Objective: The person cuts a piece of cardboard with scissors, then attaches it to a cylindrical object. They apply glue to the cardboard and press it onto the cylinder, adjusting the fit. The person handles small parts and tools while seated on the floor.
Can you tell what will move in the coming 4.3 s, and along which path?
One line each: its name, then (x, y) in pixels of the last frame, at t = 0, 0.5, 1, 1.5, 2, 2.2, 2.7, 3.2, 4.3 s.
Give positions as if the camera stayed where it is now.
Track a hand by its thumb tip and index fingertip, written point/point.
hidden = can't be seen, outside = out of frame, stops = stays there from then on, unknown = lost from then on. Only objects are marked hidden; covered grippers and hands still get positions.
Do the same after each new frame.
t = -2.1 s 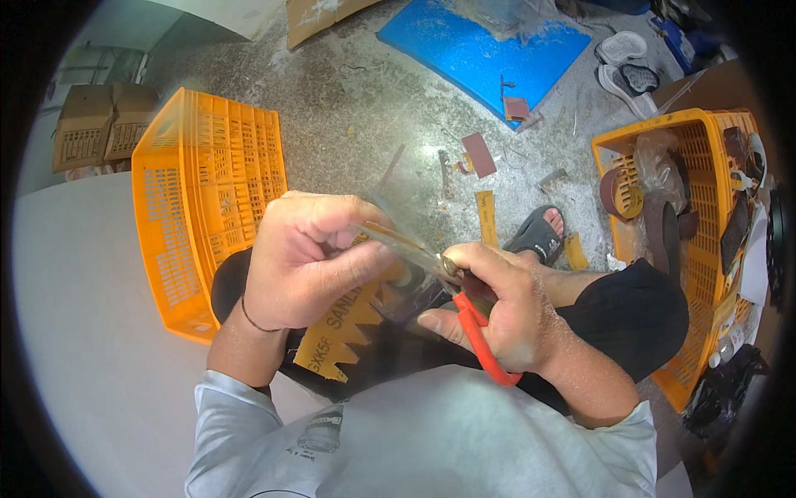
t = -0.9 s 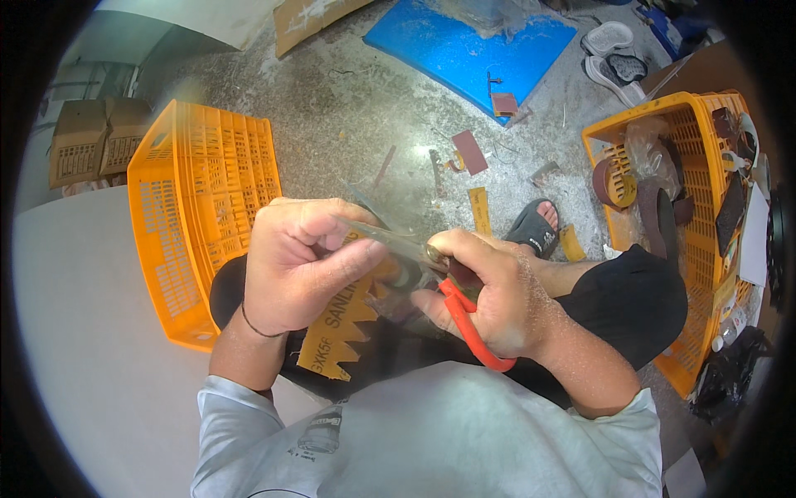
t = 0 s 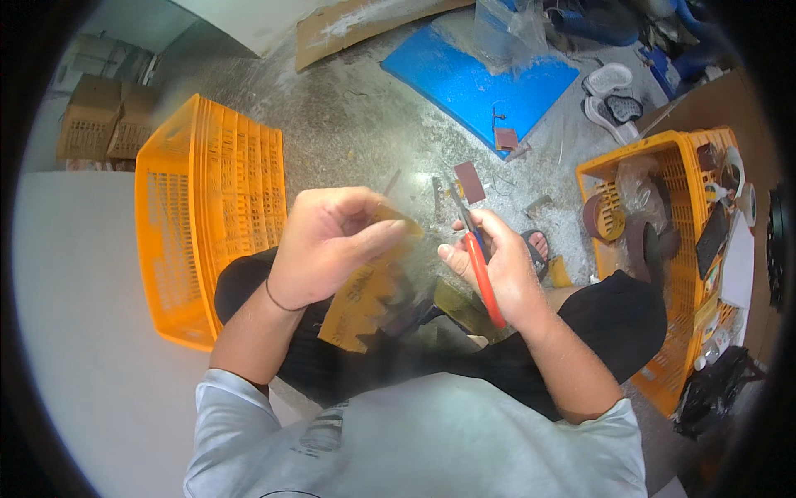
red and blue handled scissors: (470, 232) (497, 205) (500, 191) (565, 166) (520, 195) (525, 184) (630, 154) (512, 199) (541, 214)
yellow serrated sandpaper strip: (367, 289) (422, 260) (422, 251) (389, 219) (444, 234) (441, 244) (318, 187) (437, 211) (432, 238)
left hand: (402, 229)/(402, 228) (423, 223)/(433, 209) (419, 238)/(431, 239) (391, 191)/(399, 202) (441, 233)/(459, 215) (434, 238)/(460, 218) (361, 180)/(364, 179) (440, 231)/(450, 188) (439, 269)/(470, 214)
right hand: (443, 252)/(459, 230) (449, 234)/(467, 198) (445, 223)/(465, 185) (522, 182)/(544, 155) (460, 228)/(485, 187) (467, 230)/(488, 177) (557, 167)/(576, 134) (455, 230)/(475, 190) (467, 268)/(488, 206)

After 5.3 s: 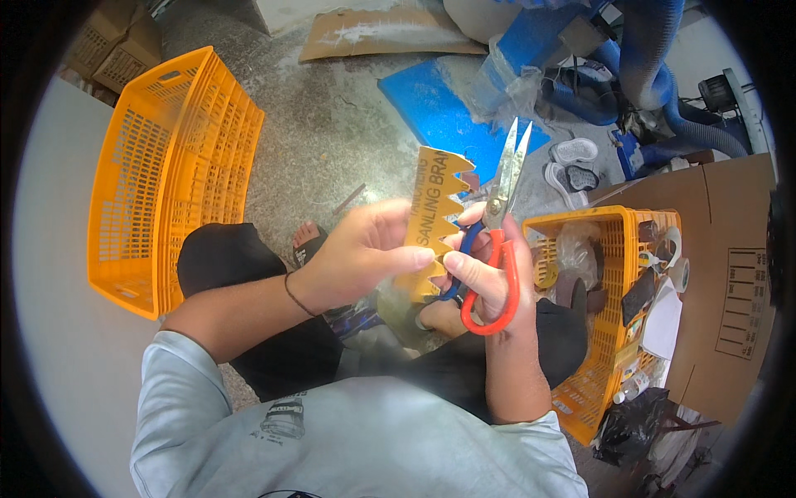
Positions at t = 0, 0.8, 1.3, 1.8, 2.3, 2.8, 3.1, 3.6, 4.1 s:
red and blue handled scissors: (494, 224) (552, 215) (581, 219) (514, 287) (493, 317) (490, 321) (505, 318) (503, 308) (492, 310)
yellow serrated sandpaper strip: (434, 224) (394, 180) (420, 201) (539, 219) (624, 266) (634, 289) stops
left hand: (425, 259)/(451, 226) (394, 199)/(409, 177) (412, 219)/(422, 207) (531, 231)/(538, 210) (621, 261)/(620, 258) (633, 286)/(634, 273) (637, 285)/(637, 268) (585, 220)/(589, 208) (447, 193)/(440, 184)
right hand: (449, 258)/(467, 218) (517, 225)/(535, 205) (549, 232)/(570, 206) (501, 288)/(511, 280) (480, 307)/(480, 307) (470, 302)/(471, 301) (483, 315)/(483, 311) (483, 310)/(485, 306) (493, 256)/(494, 250)

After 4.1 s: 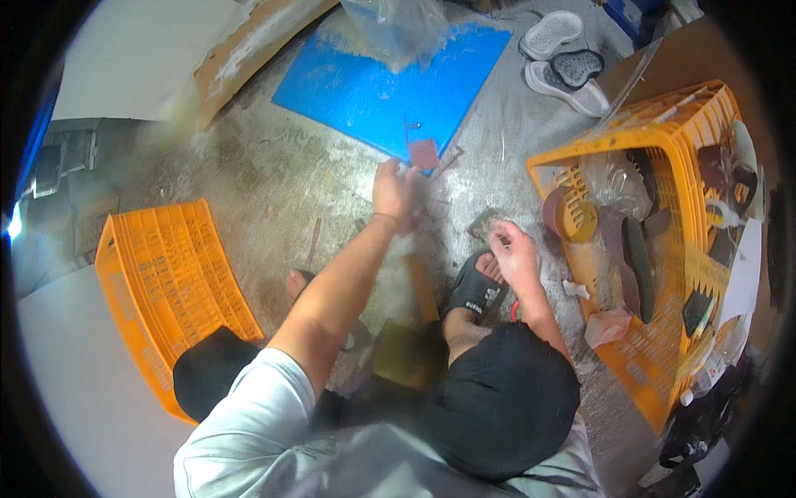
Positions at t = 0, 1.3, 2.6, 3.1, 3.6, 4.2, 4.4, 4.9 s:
small maroon sandpaper square: (423, 153) (163, 209) (82, 149) (82, 148) (76, 132) (82, 124) (80, 127) (75, 117)
left hand: (413, 175)/(401, 168) (146, 244)/(156, 234) (71, 230)/(84, 168) (63, 235)/(79, 189) (62, 236)/(69, 211) (62, 222)/(64, 186) (61, 220)/(60, 198) (61, 214)/(56, 182)
right hand: (495, 238)/(496, 226) outside (69, 237)/(66, 208) (75, 227)/(72, 199) (71, 212)/(75, 196) (65, 209)/(77, 195) (67, 212)/(74, 197) (54, 217)/(74, 209)

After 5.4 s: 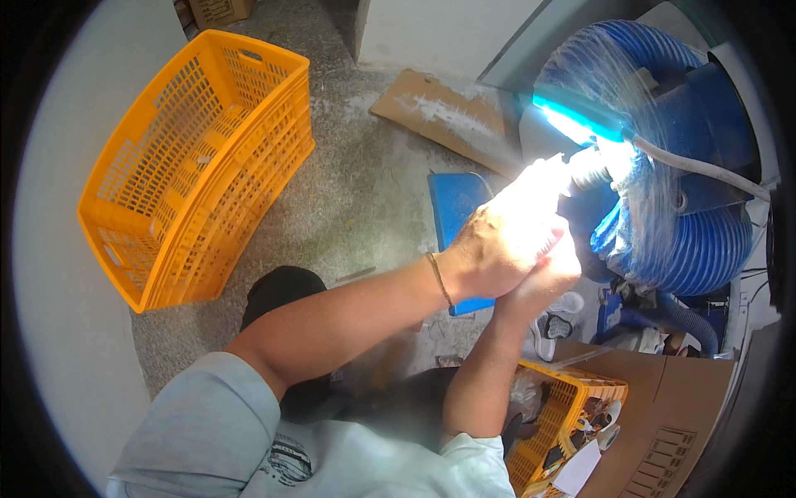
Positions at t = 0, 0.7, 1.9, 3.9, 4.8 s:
small maroon sandpaper square: (556, 173) (550, 171) (536, 174) (536, 175) (543, 173)
left hand: (547, 236)/(552, 216) (533, 235)/(542, 228) (528, 229)/(530, 179) (519, 232)/(529, 211) (530, 240)/(539, 225)
right hand: (543, 215)/(532, 214) (534, 219)/(526, 213) (519, 217)/(517, 212) (517, 218)/(514, 215) (525, 212)/(523, 209)

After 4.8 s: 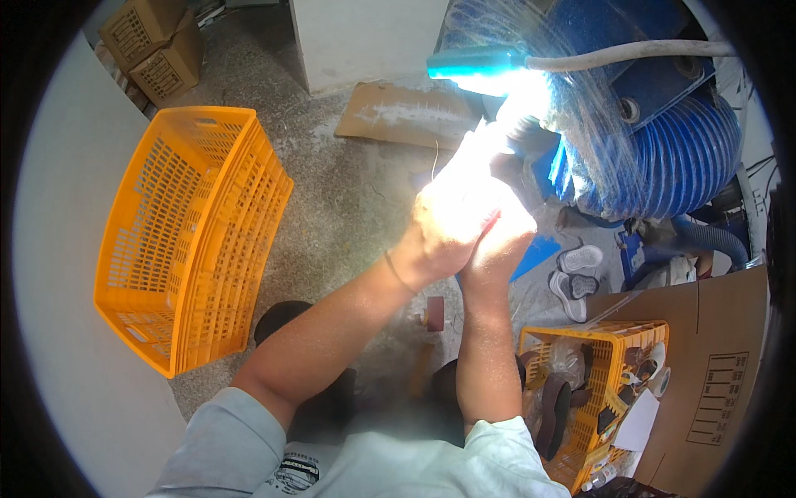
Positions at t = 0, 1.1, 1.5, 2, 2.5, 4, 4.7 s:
left hand: (491, 210)/(496, 192) (488, 209)/(471, 154) (485, 208)/(490, 191) (488, 209)/(497, 192) (480, 198)/(479, 150) (482, 209)/(492, 179) (496, 215)/(499, 191)

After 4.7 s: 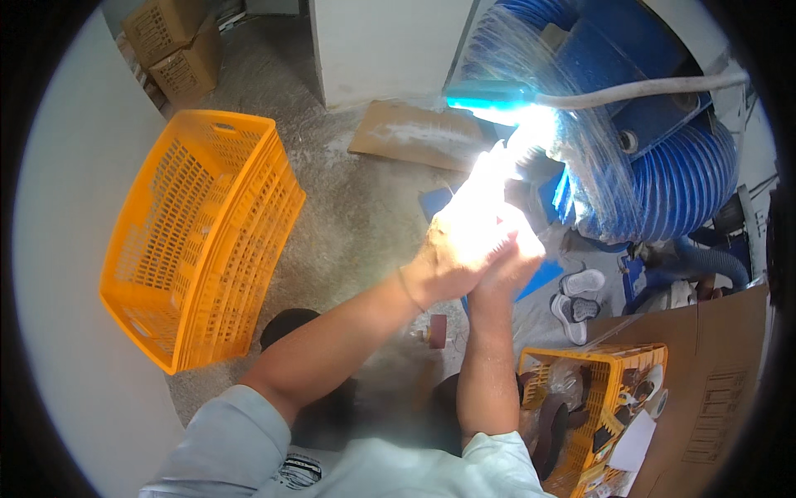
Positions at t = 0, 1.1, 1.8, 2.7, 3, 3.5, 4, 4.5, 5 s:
small maroon sandpaper square: hidden (484, 201) (488, 189) (490, 191) (492, 186) (489, 183) (495, 181) stops
left hand: (503, 237)/(507, 214) (486, 209)/(498, 198) (494, 198)/(508, 189) (495, 196)/(510, 184) (498, 203)/(512, 195) (498, 203)/(509, 193) (501, 199)/(516, 189) (500, 194)/(512, 189) (497, 191)/(509, 188)
right hand: (486, 209)/(486, 205) (505, 219)/(493, 209) (516, 215)/(503, 209) (516, 217)/(504, 209) (517, 215)/(504, 207) (517, 213)/(505, 210) (525, 214)/(515, 204) (527, 212)/(518, 206) (526, 219)/(520, 202)

